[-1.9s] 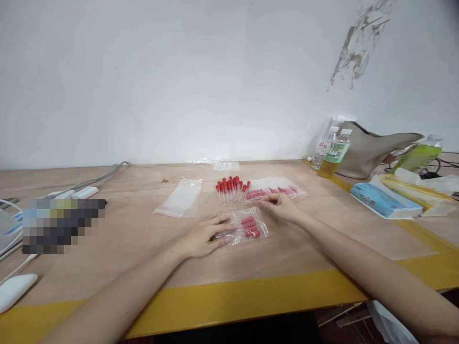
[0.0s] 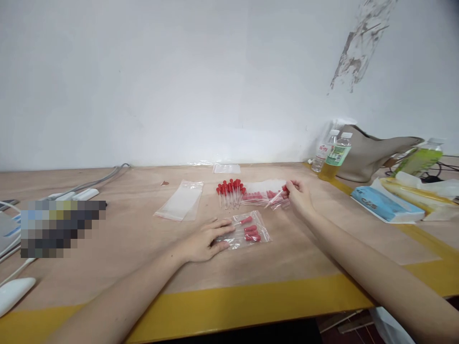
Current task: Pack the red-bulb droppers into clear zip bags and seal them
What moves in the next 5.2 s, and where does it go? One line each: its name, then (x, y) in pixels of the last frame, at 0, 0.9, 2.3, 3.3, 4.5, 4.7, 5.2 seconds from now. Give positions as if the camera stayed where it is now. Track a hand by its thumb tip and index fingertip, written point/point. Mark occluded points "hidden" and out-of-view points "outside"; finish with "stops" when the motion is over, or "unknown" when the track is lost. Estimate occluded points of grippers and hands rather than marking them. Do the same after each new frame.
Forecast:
clear zip bag: (242, 230) (245, 230) (247, 231) (276, 197) (284, 193) stops
clear zip bag: (181, 199) (181, 199) (181, 199) (186, 198) (223, 226) (227, 228) (230, 227)
red-bulb dropper: (277, 196) (238, 222) hidden hidden hidden hidden hidden
red-bulb dropper: hidden hidden hidden hidden (251, 189) (265, 204) (259, 214)
left hand: (229, 245)/(237, 228) (229, 244)/(238, 227) (230, 244)/(239, 221) (182, 206)/(181, 214) (231, 241)/(237, 225) (225, 240)/(231, 222) unknown
right hand: (285, 180)/(288, 182) (261, 219)/(260, 216) (256, 225)/(258, 225) (295, 192)/(300, 190) (258, 178)/(259, 176) (273, 192)/(279, 193) (268, 201)/(274, 203)

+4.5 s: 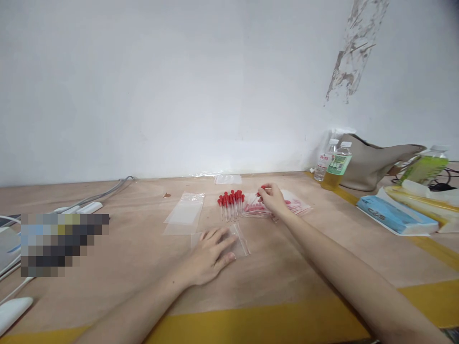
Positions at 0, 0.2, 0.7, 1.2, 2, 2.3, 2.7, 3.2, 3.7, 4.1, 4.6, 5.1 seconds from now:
clear zip bag: (224, 241) (229, 242) (232, 241) (235, 241) (243, 242) stops
red-bulb dropper: (253, 201) (268, 216) (262, 227) (249, 236) (248, 247) (246, 249) stops
red-bulb dropper: hidden hidden hidden hidden hidden hidden hidden (241, 199) (250, 192) (271, 223) (259, 236) (244, 245)
right hand: (260, 188)/(261, 187) (275, 203)/(281, 204) (270, 213)/(276, 214) (260, 237)/(263, 229) (261, 234)/(267, 243) (258, 240)/(262, 241) (263, 228)/(265, 224) (239, 193)/(237, 190) (250, 186)/(249, 183) (280, 206)/(286, 207) (266, 236)/(270, 232) (262, 228)/(261, 239)

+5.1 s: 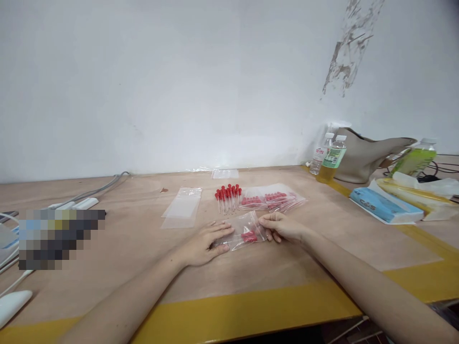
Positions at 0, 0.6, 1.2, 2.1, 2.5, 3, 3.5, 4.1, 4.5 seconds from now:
red-bulb dropper: hidden hidden (238, 193) (268, 213) (251, 229) (238, 232) hidden hidden hidden
red-bulb dropper: hidden hidden hidden hidden hidden hidden (236, 193) (245, 186) (266, 212)
right hand: (258, 220)/(257, 231) (254, 198)/(252, 199) (236, 188)/(238, 185) (277, 202)/(282, 200) (259, 225)/(263, 222) (260, 216)/(256, 217) (232, 186)/(233, 184) (245, 179)/(245, 177) (275, 200)/(280, 199)

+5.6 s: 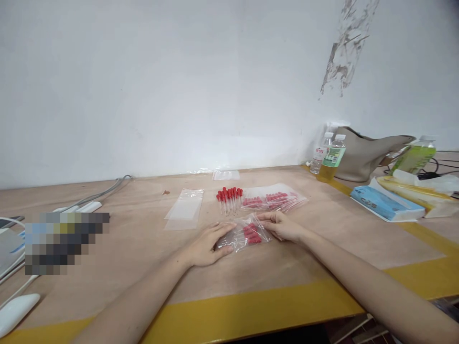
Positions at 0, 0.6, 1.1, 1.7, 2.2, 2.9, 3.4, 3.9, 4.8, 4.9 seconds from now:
clear zip bag: (242, 233) (243, 235) (241, 233) (244, 236) (245, 235) (243, 235) (244, 235) (267, 211) (255, 198) (256, 198)
red-bulb dropper: hidden hidden (241, 192) (275, 209) (258, 220) (244, 226) hidden hidden hidden hidden
left hand: (233, 249)/(239, 226) (233, 251)/(238, 230) (233, 251)/(239, 231) (234, 251)/(240, 230) (234, 250)/(237, 222) (234, 249)/(238, 223) (234, 250)/(238, 222) (214, 222)/(214, 204) (195, 217)/(189, 205) (195, 217)/(189, 205)
right hand: (259, 222)/(252, 220) (251, 195)/(249, 197) (237, 188)/(239, 189) (283, 194)/(288, 195) (266, 211)/(272, 210) (253, 219)/(257, 222) (255, 216)/(256, 218) (275, 198)/(274, 198) (254, 198)/(258, 198) (258, 199)/(261, 198)

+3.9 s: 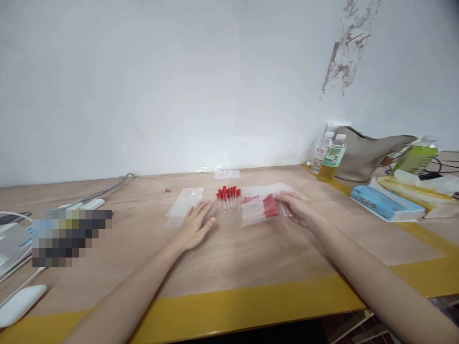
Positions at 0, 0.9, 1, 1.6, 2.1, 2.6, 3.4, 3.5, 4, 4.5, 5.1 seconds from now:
clear zip bag: (263, 208) (252, 196) stops
clear zip bag: (185, 204) (187, 201) (187, 202) (187, 204) (186, 205) (233, 240) (240, 240) (240, 240) (239, 238) stops
red-bulb dropper: hidden hidden hidden hidden (238, 195) (243, 194) (266, 215) (261, 217) (250, 229) (247, 236) (239, 238)
left hand: (214, 219)/(214, 202) (195, 214)/(190, 203) (195, 214)/(190, 203) (194, 213)/(191, 211) (189, 213)/(191, 215) (221, 251)/(231, 235) (230, 257)/(238, 234) (229, 257)/(236, 230) (230, 256)/(239, 229) (228, 253)/(237, 232) (229, 251)/(237, 233)
right hand: (274, 197)/(273, 197) (254, 197)/(257, 197) (257, 197)/(260, 196) (246, 194)/(245, 197) (240, 194)/(241, 192) (242, 184)/(242, 187) (271, 198)/(275, 198) (269, 201)/(274, 202) (263, 228)/(263, 223) (262, 235)/(262, 231) (258, 229)/(258, 232)

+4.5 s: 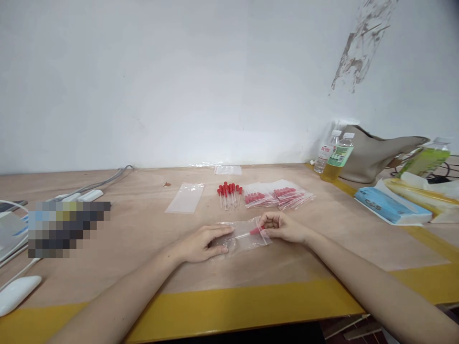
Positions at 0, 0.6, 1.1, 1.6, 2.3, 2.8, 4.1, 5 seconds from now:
red-bulb dropper: hidden hidden (240, 195) (240, 195) (271, 211) (264, 219) (236, 232) (236, 232)
red-bulb dropper: hidden hidden hidden hidden hidden hidden (236, 193) (248, 181)
right hand: (263, 233)/(263, 229) (260, 227)/(259, 230) (261, 203)/(259, 205) (239, 194)/(240, 194) (278, 196)/(285, 197) (268, 205)/(276, 206) (253, 192)/(251, 191) (248, 176)/(246, 176)

